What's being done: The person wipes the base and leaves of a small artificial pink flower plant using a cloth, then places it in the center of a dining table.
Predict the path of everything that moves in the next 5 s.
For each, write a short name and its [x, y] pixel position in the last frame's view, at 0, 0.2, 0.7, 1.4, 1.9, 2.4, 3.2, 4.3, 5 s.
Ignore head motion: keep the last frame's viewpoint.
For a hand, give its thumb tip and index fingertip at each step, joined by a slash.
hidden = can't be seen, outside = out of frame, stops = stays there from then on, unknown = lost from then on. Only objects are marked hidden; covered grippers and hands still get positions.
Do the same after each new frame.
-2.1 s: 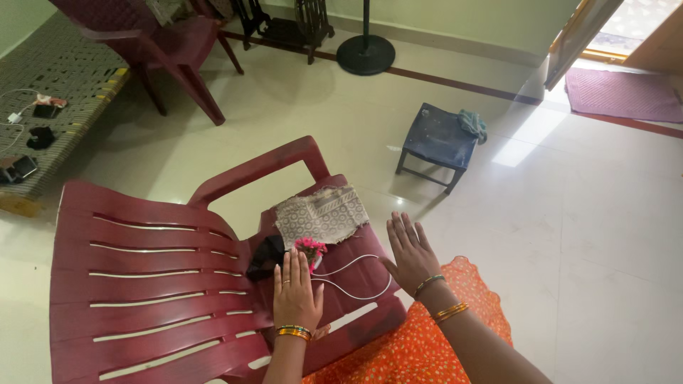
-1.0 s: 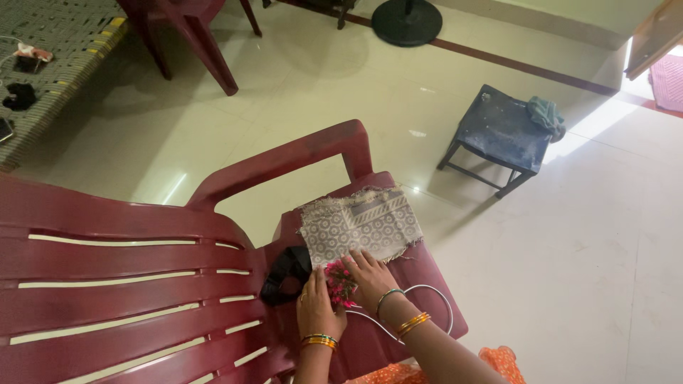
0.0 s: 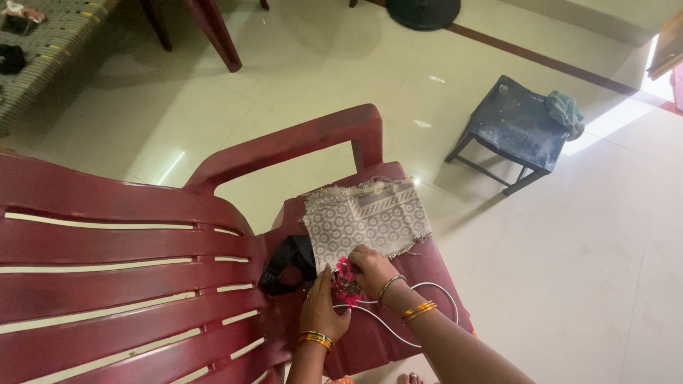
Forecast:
small artificial pink flower plant in white pot: [346, 283] [347, 277] [350, 266] [353, 245] [355, 239] [358, 231] [416, 196] outside outside
beige patterned frayed cloth: [367, 221] [367, 221] [367, 221] [370, 216] [373, 224] [386, 227] [456, 212] [588, 239] [575, 227]
left hand: [349, 308]/[326, 263] [352, 306]/[324, 260] [364, 278]/[344, 252] [359, 267]/[341, 250] [356, 263]/[339, 244] [365, 258]/[346, 240] [423, 226]/[401, 198] [583, 153]/[571, 134] [613, 135]/[610, 126]
right hand: [360, 274]/[350, 263] [358, 266]/[354, 256] [362, 251]/[362, 241] [414, 230]/[420, 218] [413, 240]/[423, 232] [417, 227]/[423, 215] [485, 235]/[478, 209] [658, 189]/[673, 130] [648, 156]/[622, 144]

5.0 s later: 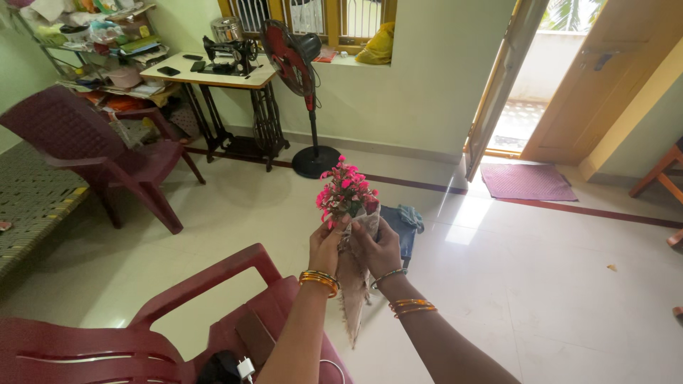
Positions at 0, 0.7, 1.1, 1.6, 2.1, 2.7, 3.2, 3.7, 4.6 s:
small artificial pink flower plant in white pot: [346, 195] [334, 202] [332, 203] [360, 208] [372, 208] [376, 210] [385, 214] [443, 227] [665, 277]
beige patterned frayed cloth: [355, 265] [347, 254] [348, 261] [375, 258] [393, 255] [390, 252] [406, 248] [462, 268] [681, 331]
left hand: [344, 219]/[350, 215] [334, 226]/[328, 226] [339, 235]/[342, 226] [365, 238]/[368, 236] [376, 235]/[374, 238] [373, 242]/[381, 236] [393, 241]/[395, 232] [459, 258]/[451, 250] outside/[666, 309]
right hand: [354, 225]/[356, 222] [356, 221]/[350, 223] [349, 228]/[356, 218] [376, 240]/[378, 234] [405, 237]/[402, 240] [407, 234]/[396, 230] [415, 236]/[413, 230] [470, 259]/[465, 255] outside/[679, 318]

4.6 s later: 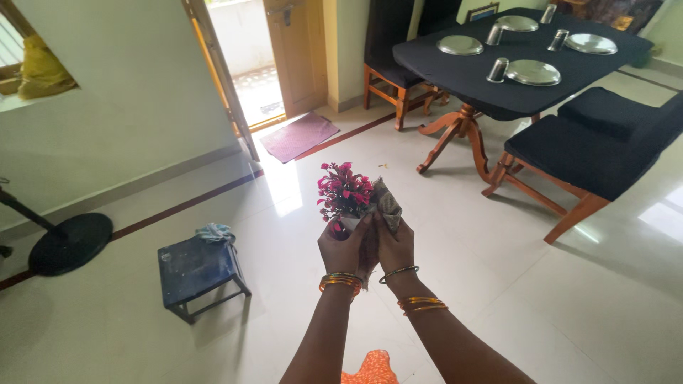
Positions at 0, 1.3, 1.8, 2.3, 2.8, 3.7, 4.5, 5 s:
small artificial pink flower plant in white pot: [345, 196] [432, 113] [447, 97] [445, 100] [450, 96] [444, 92] [454, 91] [463, 88]
beige patterned frayed cloth: [377, 222] [452, 141] [468, 124] [478, 122] [477, 96] [466, 98] [468, 110] [470, 118]
left hand: [368, 216]/[359, 217] [444, 130]/[440, 131] [460, 109]/[453, 110] [459, 109]/[450, 112] [459, 110]/[458, 110] [448, 107]/[451, 108] [460, 106]/[447, 105] [463, 97]/[464, 99]
right hand: [377, 215]/[373, 213] [460, 132]/[455, 134] [479, 115]/[476, 116] [488, 112]/[488, 109] [482, 113]/[480, 90] [466, 115]/[466, 91] [473, 115]/[479, 90] [477, 118]/[484, 97]

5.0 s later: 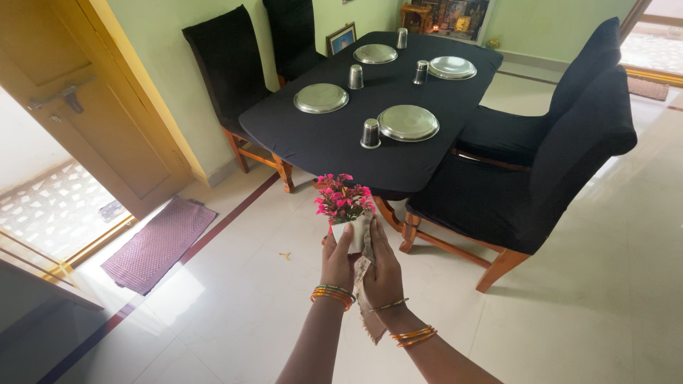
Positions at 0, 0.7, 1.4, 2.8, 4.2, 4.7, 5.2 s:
small artificial pink flower plant in white pot: [344, 206] [345, 204] [352, 201] [358, 196] [350, 207] [337, 219] [356, 216]
beige patterned frayed cloth: [366, 258] [368, 251] [369, 254] [371, 241] [376, 252] [413, 241] [424, 241]
left hand: [347, 226]/[350, 217] [354, 225]/[356, 221] [353, 218]/[364, 224] [358, 221]/[360, 216] [367, 233]/[342, 217] [346, 240]/[321, 227] [353, 245]/[337, 234]
right hand: [377, 256]/[376, 220] [371, 251]/[377, 222] [379, 253]/[379, 220] [383, 253]/[379, 218] [392, 247]/[389, 220] [390, 251]/[372, 222] [353, 266]/[346, 251]

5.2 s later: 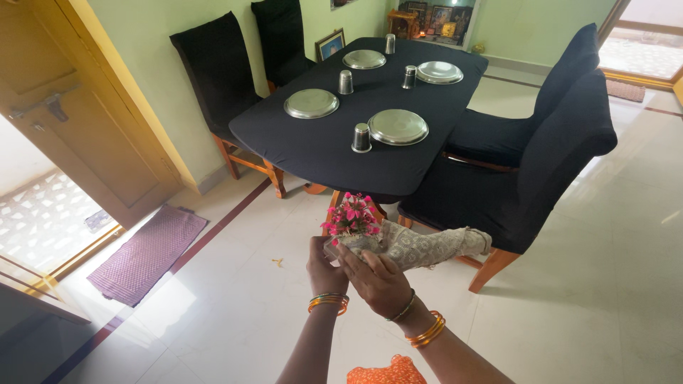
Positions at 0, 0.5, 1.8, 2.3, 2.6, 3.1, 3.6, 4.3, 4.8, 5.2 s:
small artificial pink flower plant in white pot: [350, 221] [338, 233] [337, 240] [336, 244] [334, 245] [326, 250] [289, 250] [316, 237] [333, 239] [334, 246]
beige patterned frayed cloth: [418, 245] [430, 245] [414, 254] [425, 250] [414, 253] [424, 248] [399, 249] [420, 239] [418, 243] [426, 249]
left hand: [347, 250]/[332, 240] [350, 252]/[328, 241] [357, 254]/[353, 239] [351, 261]/[348, 251] [351, 258]/[345, 238] [341, 263]/[337, 250] [308, 258]/[302, 250] [336, 247]/[328, 235] [352, 255]/[349, 243] [352, 261]/[347, 237]
right hand: [349, 272]/[341, 257] [371, 250]/[365, 231] [364, 260]/[352, 240] [384, 253]/[368, 234] [366, 266]/[351, 246] [377, 257]/[363, 239] [352, 268]/[337, 247] [367, 256]/[356, 236] [369, 257]/[353, 239] [384, 245]/[367, 226]

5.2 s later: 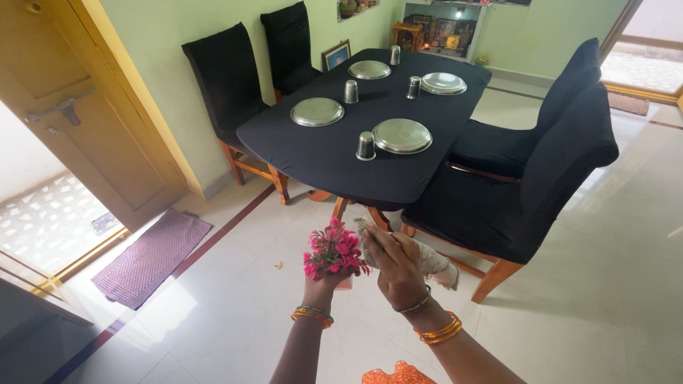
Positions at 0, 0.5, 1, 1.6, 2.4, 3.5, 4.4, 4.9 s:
small artificial pink flower plant in white pot: [334, 252] [325, 243] [330, 246] [328, 247] [335, 246] [352, 247] [338, 248] [339, 245]
beige patterned frayed cloth: [424, 257] [422, 264] [424, 258] [426, 271] [433, 273] [432, 260] [425, 260] [424, 268]
left hand: [351, 268]/[348, 244] [346, 255]/[341, 240] [349, 262]/[342, 238] [347, 259]/[334, 239] [355, 266]/[349, 246] [363, 270]/[360, 250] [345, 265]/[347, 251] [347, 258]/[344, 244]
right hand: [382, 252]/[365, 232] [374, 262]/[358, 241] [378, 250]/[363, 230] [382, 258]/[364, 237] [395, 256]/[378, 231] [396, 243]/[378, 216] [390, 247]/[372, 221] [386, 250]/[368, 227]

